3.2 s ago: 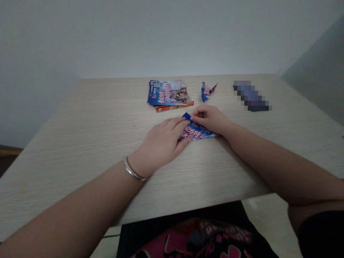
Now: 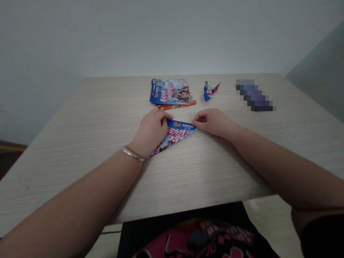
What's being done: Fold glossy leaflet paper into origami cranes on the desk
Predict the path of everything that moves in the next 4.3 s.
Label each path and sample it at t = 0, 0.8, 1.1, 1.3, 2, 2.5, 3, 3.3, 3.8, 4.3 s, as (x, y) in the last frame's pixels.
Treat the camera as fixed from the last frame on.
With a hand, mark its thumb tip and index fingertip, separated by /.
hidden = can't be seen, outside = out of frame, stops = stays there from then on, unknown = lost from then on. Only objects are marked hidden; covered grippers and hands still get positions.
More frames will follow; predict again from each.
right hand: (192, 124)/(194, 127) (192, 122)/(191, 123) (186, 128)/(179, 130) (184, 132)/(175, 136) (188, 140)/(177, 140) (187, 143)/(176, 140) (200, 125)/(200, 127) (206, 118)/(206, 122) (186, 139)/(179, 139) (182, 144)/(174, 141)

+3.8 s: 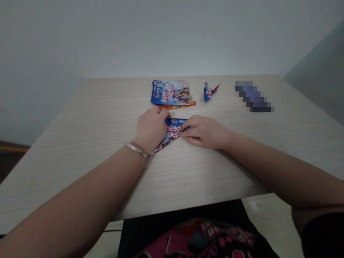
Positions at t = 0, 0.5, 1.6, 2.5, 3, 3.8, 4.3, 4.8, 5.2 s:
blue and orange glossy leaflet sheet: (171, 132) (169, 130) (182, 114) (184, 117) (185, 117) (184, 115) stops
left hand: (164, 118)/(168, 118) (163, 116)/(168, 115) (181, 137)/(176, 121) (169, 124)/(165, 123) (178, 126)/(179, 124) (183, 120)/(179, 126) (175, 117)/(171, 122) (166, 115)/(165, 119) (169, 115)/(169, 118)
right hand: (186, 137)/(179, 138) (182, 142)/(174, 140) (187, 127)/(182, 126) (189, 127)/(184, 128) (189, 126)/(187, 125) (191, 122)/(188, 122) (202, 116)/(200, 116) (209, 114)/(207, 112) (200, 114)/(199, 114)

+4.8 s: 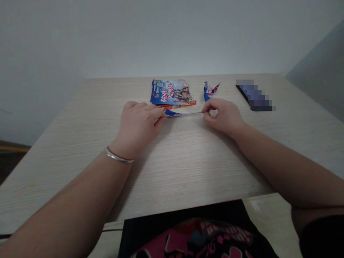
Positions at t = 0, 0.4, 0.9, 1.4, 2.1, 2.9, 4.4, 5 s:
blue and orange glossy leaflet sheet: (179, 114) (180, 115) (179, 117) (180, 120) (185, 119) (186, 123) (186, 130) (177, 129)
left hand: (162, 116)/(161, 120) (165, 117)/(165, 119) (174, 122)/(176, 125) (171, 126)/(171, 128) (157, 123)/(159, 124) (155, 119)/(159, 120) (172, 125)/(176, 110) (159, 121)/(162, 108)
right hand: (206, 114)/(205, 113) (197, 115)/(195, 115) (186, 121)/(184, 123) (188, 125)/(186, 128) (200, 123)/(198, 126) (202, 127)/(199, 128) (196, 133)/(191, 125) (195, 138)/(187, 131)

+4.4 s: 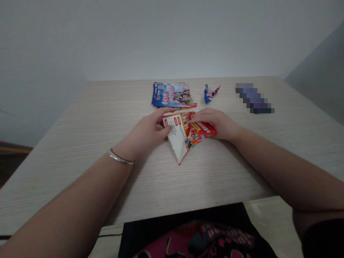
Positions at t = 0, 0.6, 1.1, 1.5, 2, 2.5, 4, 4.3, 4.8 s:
blue and orange glossy leaflet sheet: (185, 132) (177, 131) (176, 132) (185, 121) (187, 122) (189, 124) (189, 121) (192, 123) (192, 121)
left hand: (172, 127)/(176, 113) (159, 123)/(162, 110) (164, 121)/(165, 108) (169, 131)/(174, 121) (170, 132)/(175, 123) (171, 132)/(176, 127) (175, 136)/(176, 135) (175, 137)/(176, 137) (174, 142)/(182, 135)
right hand: (196, 135)/(191, 127) (195, 140)/(187, 133) (195, 140)/(184, 137) (193, 140)/(191, 136) (197, 134)/(190, 136) (193, 132)/(190, 130) (191, 127)/(192, 128) (191, 130)/(195, 131) (192, 128)/(195, 130)

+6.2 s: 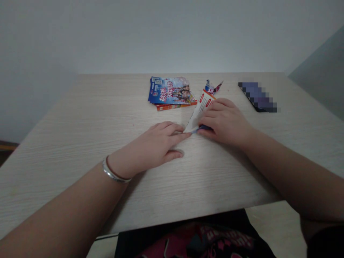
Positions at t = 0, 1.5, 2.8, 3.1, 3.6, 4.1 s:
left hand: (184, 155)/(191, 137) (181, 150)/(184, 134) (182, 144)/(185, 133) (182, 145)/(186, 134) (181, 140)/(181, 136) (184, 146)/(184, 136)
right hand: (198, 129)/(201, 128) (189, 126)/(191, 127) (191, 127)/(192, 128) (191, 127)/(192, 128) (193, 128)/(194, 129) (193, 124)/(195, 120)

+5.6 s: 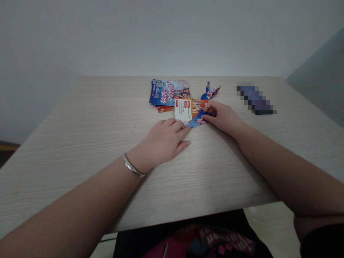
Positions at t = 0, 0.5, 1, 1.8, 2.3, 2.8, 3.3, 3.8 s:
left hand: (189, 144)/(189, 130) (185, 141)/(189, 131) (186, 141)/(189, 130) (185, 141)/(190, 130) (183, 143)/(190, 129) (176, 143)/(183, 134) (180, 140)/(183, 135) (180, 135)/(177, 133)
right hand: (202, 117)/(205, 114) (202, 118)/(203, 116) (198, 117)/(200, 114) (200, 121)/(210, 107) (206, 121)/(216, 112) (211, 120)/(223, 116) (216, 121)/(227, 118) (201, 125)/(200, 121)

